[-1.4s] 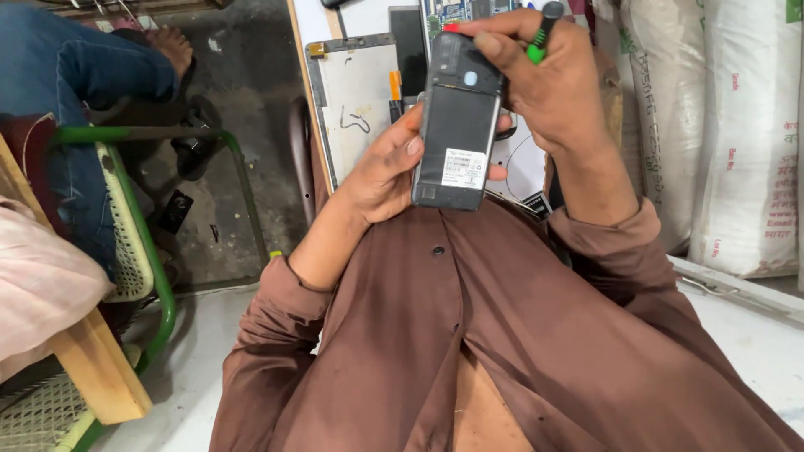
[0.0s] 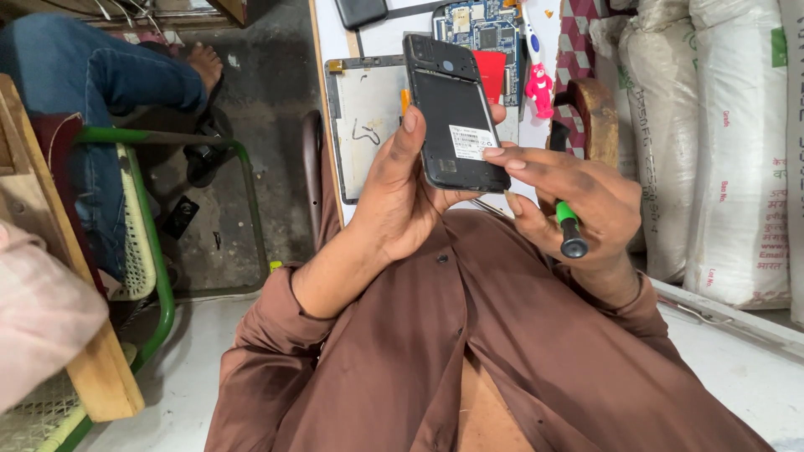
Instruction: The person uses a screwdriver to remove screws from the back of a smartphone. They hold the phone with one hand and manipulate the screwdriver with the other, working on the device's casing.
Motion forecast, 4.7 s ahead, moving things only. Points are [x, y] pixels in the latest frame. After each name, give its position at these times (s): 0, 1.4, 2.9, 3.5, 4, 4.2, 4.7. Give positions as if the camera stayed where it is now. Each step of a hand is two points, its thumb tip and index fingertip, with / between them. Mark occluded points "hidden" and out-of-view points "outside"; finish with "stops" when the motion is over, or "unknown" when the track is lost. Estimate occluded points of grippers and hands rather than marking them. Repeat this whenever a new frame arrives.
black smartphone with white label: [456, 113] [460, 121] [436, 119] [451, 125] [455, 116] [459, 116] [452, 104]
green and black screwdriver: [567, 221] [570, 235] [552, 199] [565, 187] [596, 167] [575, 160] [544, 168]
left hand: [402, 108]/[476, 100] [411, 104]/[478, 102] [412, 131]/[453, 105] [432, 143]/[462, 115] [444, 134]/[456, 93] [449, 138]/[459, 96] [439, 137]/[462, 91]
right hand: [509, 188]/[516, 160] [500, 194]/[506, 176] [511, 169]/[510, 157] [540, 146]/[521, 146] [621, 170]/[583, 140] [581, 183]/[574, 137] [499, 162]/[502, 146]

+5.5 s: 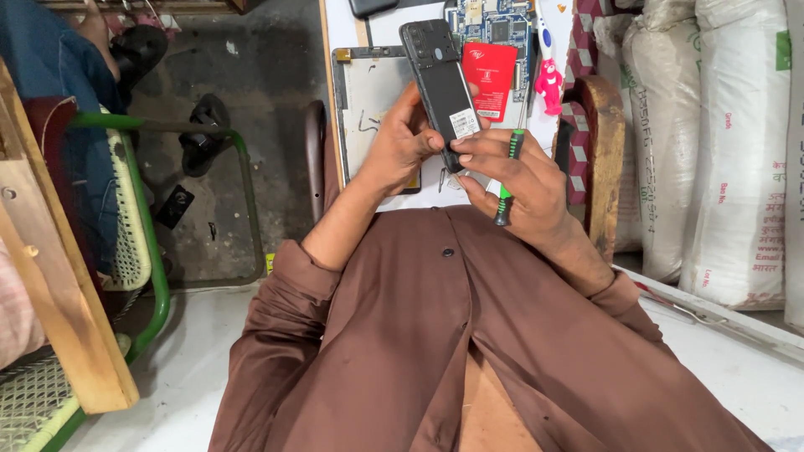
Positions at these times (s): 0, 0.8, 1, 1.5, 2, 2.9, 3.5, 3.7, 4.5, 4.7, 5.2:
black smartphone with white label: [441, 94] [442, 98] [446, 102] [453, 103] [448, 102] [448, 114] [449, 126] [451, 123] [436, 124] [436, 127] [426, 131]
green and black screwdriver: [513, 163] [517, 157] [521, 161] [517, 185] [524, 135] [514, 177] [521, 165] [524, 162] [530, 160] [525, 161] [508, 170]
left hand: [438, 140]/[453, 75] [451, 154]/[454, 77] [451, 157]/[456, 83] [471, 142]/[444, 72] [453, 150]/[431, 66] [471, 155]/[452, 66] [469, 172]/[455, 93] [473, 170]/[457, 94] [471, 175]/[442, 85] [470, 176]/[439, 80] [468, 176]/[439, 103]
right hand: [459, 176]/[469, 155] [468, 174]/[474, 151] [468, 183]/[477, 155] [474, 184]/[477, 157] [477, 158]/[479, 139] [469, 192]/[471, 177] [468, 184]/[480, 169] [472, 183]/[482, 166] [480, 173]/[485, 160] [481, 175]/[482, 159] [476, 177]/[470, 162]

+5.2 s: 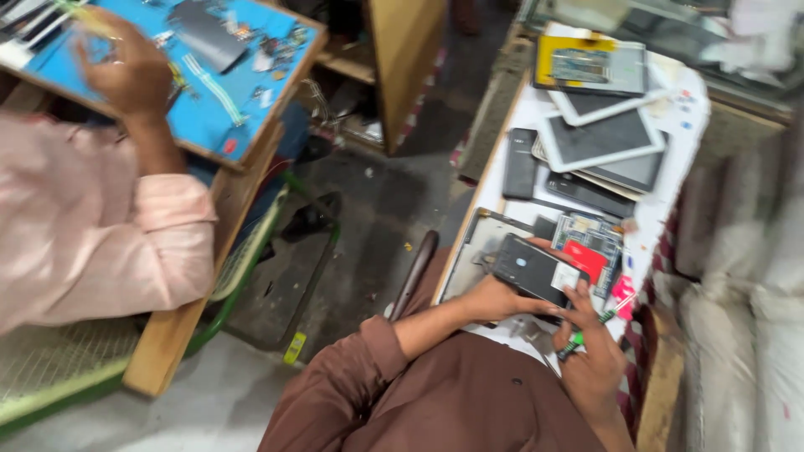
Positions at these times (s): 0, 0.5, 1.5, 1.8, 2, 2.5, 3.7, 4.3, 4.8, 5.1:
green and black screwdriver: [594, 326] [595, 326] [609, 312] [608, 315] [610, 317] [618, 315] [628, 313] [623, 312] stops
left hand: [553, 319]/[557, 258] [549, 311]/[550, 246] [561, 302]/[564, 242] [558, 301]/[562, 242] [558, 299]/[562, 241] [558, 295]/[560, 236] [563, 306]/[568, 253] [563, 307]/[568, 253] [562, 306]/[568, 251] [559, 305]/[562, 245]
right hand: [565, 320]/[566, 307] [563, 319]/[568, 306] [579, 298]/[593, 288] [580, 298]/[590, 294] [579, 297]/[591, 297] [577, 299]/[594, 298] [589, 297]/[602, 291] [577, 301]/[599, 289] stops

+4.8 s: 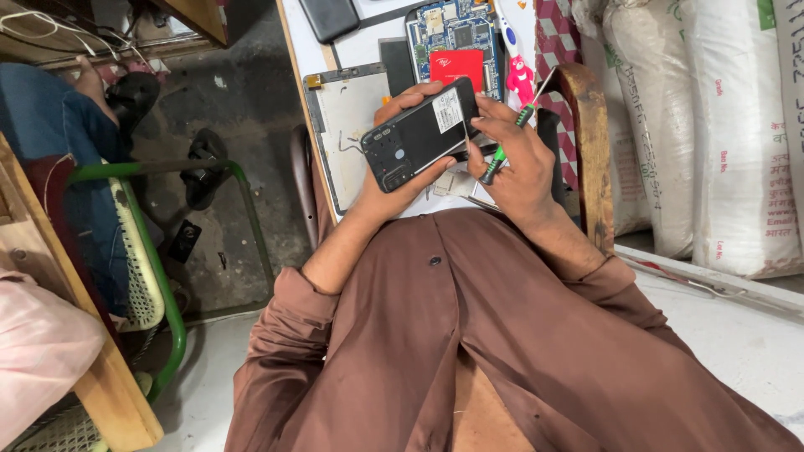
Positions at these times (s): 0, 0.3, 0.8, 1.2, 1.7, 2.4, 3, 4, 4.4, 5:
black smartphone with white label: [420, 134] [413, 130] [417, 131] [418, 130] [414, 129] [413, 128] [423, 135] [396, 132] [391, 129] [393, 126]
green and black screwdriver: [516, 128] [516, 131] [520, 131] [517, 135] [523, 134] [523, 126] [518, 126] [516, 139] [486, 153] [481, 155]
left hand: [455, 160]/[420, 97] [450, 162]/[412, 93] [453, 161]/[420, 93] [454, 162]/[418, 92] [451, 160]/[415, 89] [452, 160]/[411, 89] [458, 161]/[422, 99] [413, 165]/[406, 94] [411, 161]/[405, 96] [408, 153]/[401, 93]
right hand: [470, 145]/[479, 120] [469, 149]/[479, 122] [470, 145]/[481, 122] [470, 143]/[482, 127] [473, 147]/[484, 126] [473, 147]/[484, 120] [473, 145]/[484, 112] [469, 163]/[473, 137] [457, 187]/[445, 162] [458, 190]/[442, 162]

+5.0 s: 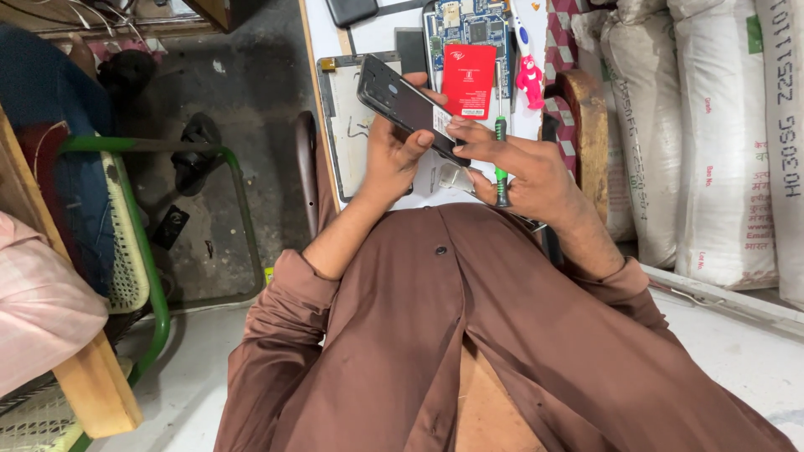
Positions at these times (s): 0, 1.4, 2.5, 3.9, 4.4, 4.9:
black smartphone with white label: [413, 110] [413, 102] [403, 117] [433, 122] [435, 130] [440, 121]
green and black screwdriver: [500, 144] [506, 148] [490, 160] [513, 168] [512, 178] [522, 169]
left hand: [428, 137]/[422, 79] [433, 132]/[421, 75] [431, 141]/[412, 94] [447, 139]/[440, 88] [446, 142]/[444, 91] [453, 141]/[446, 90]
right hand: [473, 179]/[461, 149] [479, 158]/[467, 142] [470, 173]/[450, 147] [486, 180]/[467, 167] [481, 193]/[467, 173] [491, 182]/[473, 166]

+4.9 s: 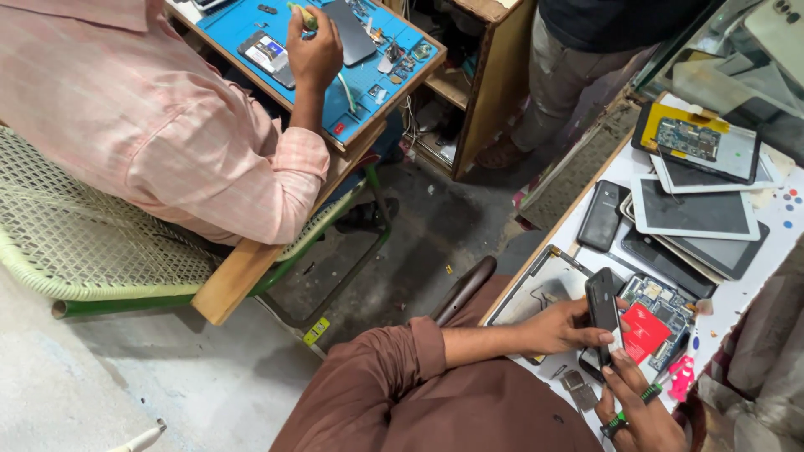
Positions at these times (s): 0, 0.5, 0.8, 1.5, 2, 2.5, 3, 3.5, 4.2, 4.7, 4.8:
green and black screwdriver: [641, 402] [642, 402] [637, 407] [633, 403] [637, 404] [635, 400] [626, 401] [627, 401] [634, 398] [624, 396] [625, 396]
left hand: [609, 338]/[621, 306] [606, 354]/[622, 301] [605, 353]/[623, 299] [595, 357]/[613, 301] [593, 363]/[620, 304] [593, 366]/[619, 308] [598, 367]/[620, 310] [596, 367]/[617, 309] [598, 365]/[624, 306] [593, 359]/[615, 299] [592, 359]/[613, 299]

